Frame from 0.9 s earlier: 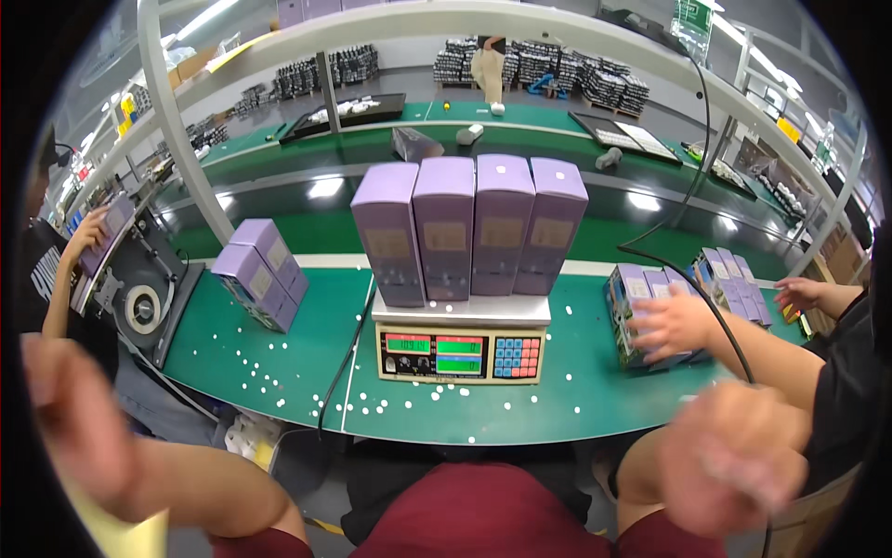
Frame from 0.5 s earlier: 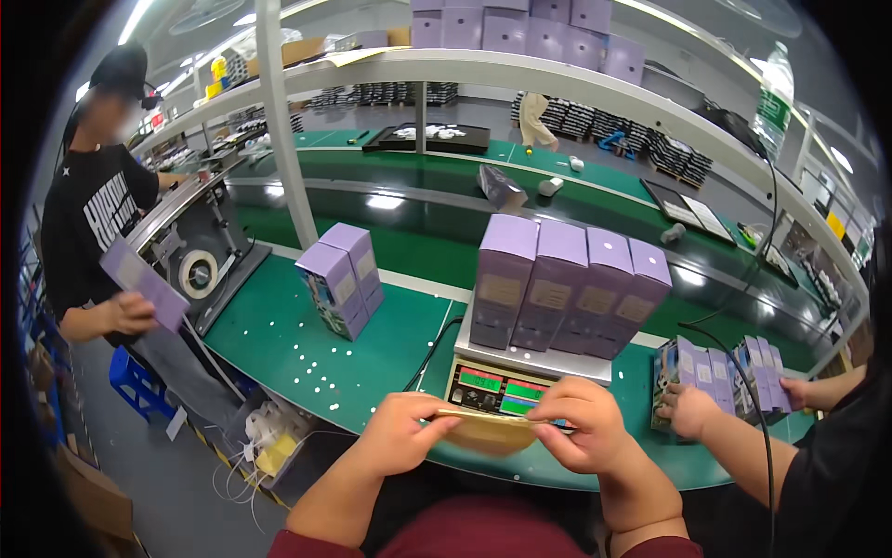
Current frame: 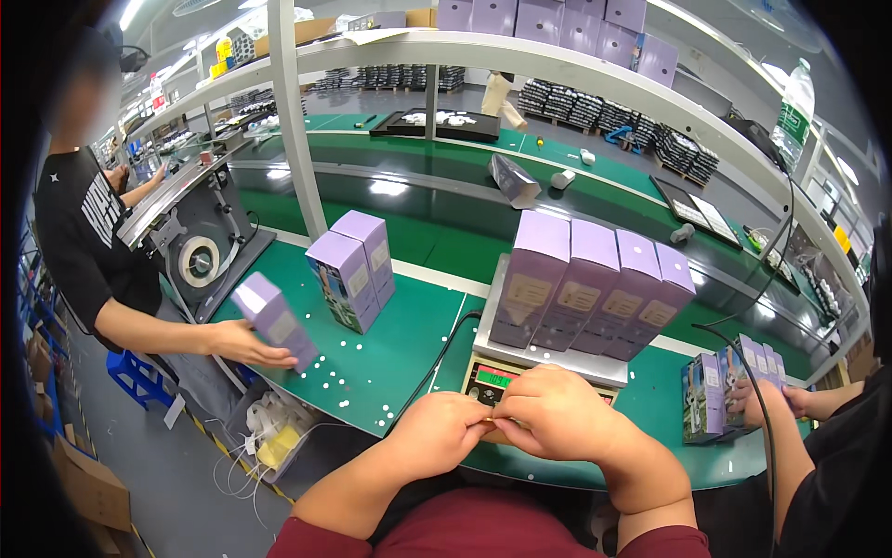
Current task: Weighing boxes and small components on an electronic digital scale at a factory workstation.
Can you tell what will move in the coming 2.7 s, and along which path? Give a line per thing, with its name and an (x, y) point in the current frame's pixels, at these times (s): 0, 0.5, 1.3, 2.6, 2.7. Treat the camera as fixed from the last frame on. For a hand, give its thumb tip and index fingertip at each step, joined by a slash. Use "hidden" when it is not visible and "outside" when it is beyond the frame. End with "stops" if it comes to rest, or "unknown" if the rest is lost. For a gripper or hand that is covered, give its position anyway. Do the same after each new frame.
yellow sticker sheet: (495, 431) (518, 426) (507, 420) (491, 452) (496, 454)
left hand: (489, 427)/(494, 420) (493, 425)/(494, 420) (500, 423)/(502, 419) (456, 457)/(450, 459) (460, 457)/(454, 459)
right hand: (505, 425)/(508, 420) (562, 356)/(563, 357) (532, 413)/(535, 408) (755, 555)/(708, 550) (773, 547)/(727, 557)

